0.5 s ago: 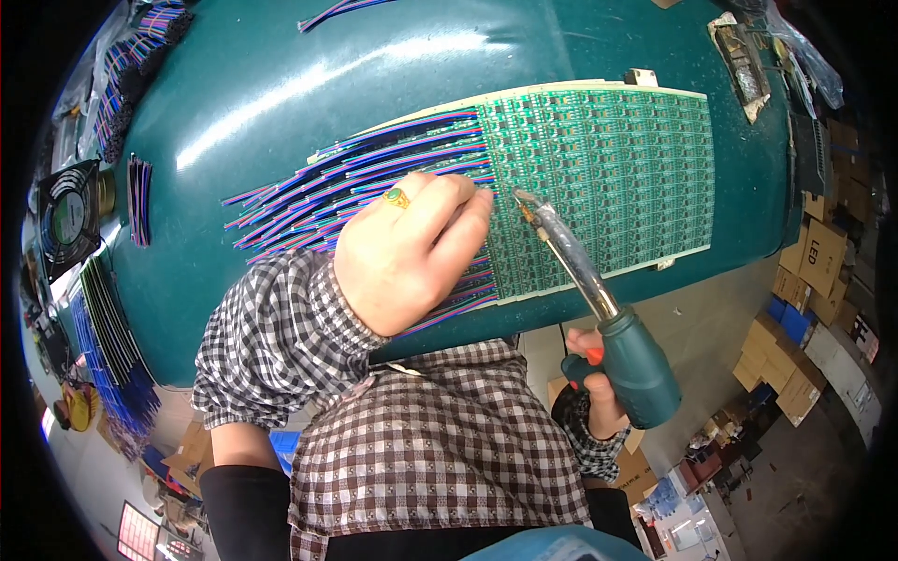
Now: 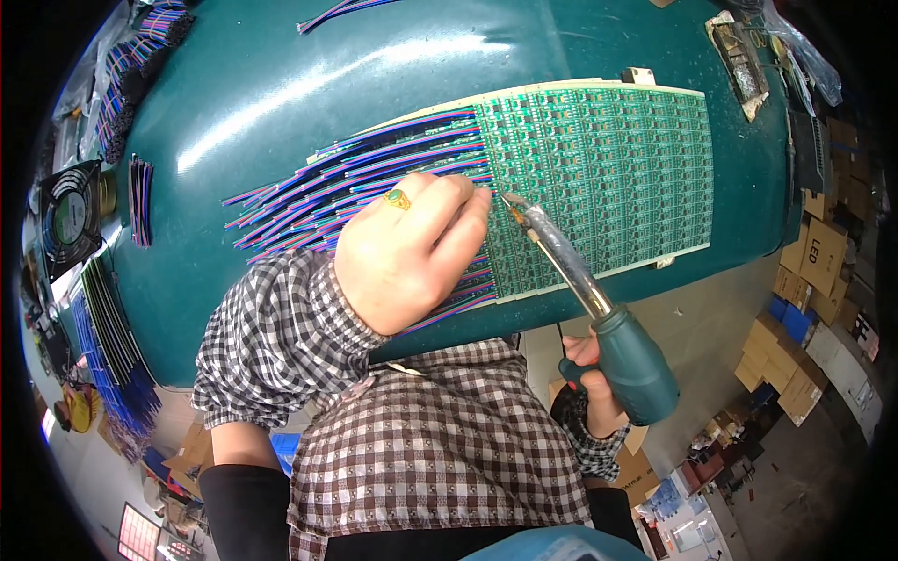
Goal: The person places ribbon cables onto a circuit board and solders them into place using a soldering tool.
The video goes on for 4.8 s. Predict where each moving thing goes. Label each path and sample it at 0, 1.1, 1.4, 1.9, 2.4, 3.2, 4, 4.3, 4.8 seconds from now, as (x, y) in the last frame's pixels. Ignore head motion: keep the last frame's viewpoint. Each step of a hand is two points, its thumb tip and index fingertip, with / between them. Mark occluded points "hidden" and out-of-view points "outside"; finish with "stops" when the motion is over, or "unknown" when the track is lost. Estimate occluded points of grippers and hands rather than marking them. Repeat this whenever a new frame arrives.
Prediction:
green soldering gun: (613, 334) (617, 333) (629, 329) (685, 290) (690, 300) (687, 316) (678, 323) (671, 324) (638, 335)
short multicolored ribbon cable: (338, 7) (338, 7) (338, 7) (338, 7) (335, 10) (393, 42) (475, 193) stops
left hand: (452, 225)/(483, 192) (452, 231)/(483, 196) (451, 231)/(484, 195) (443, 231)/(477, 196) (318, 37)/(319, 22) (386, 47)/(373, 40) (462, 222)/(482, 201) (450, 242)/(483, 204) (462, 251)/(486, 205)
right hand: (558, 384)/(593, 331) (575, 378)/(596, 325) (599, 379)/(604, 315) (692, 342)/(649, 275) (690, 352)/(656, 287) (686, 361)/(656, 304) (674, 373)/(645, 312) (666, 378)/(640, 316) (613, 389)/(612, 326)

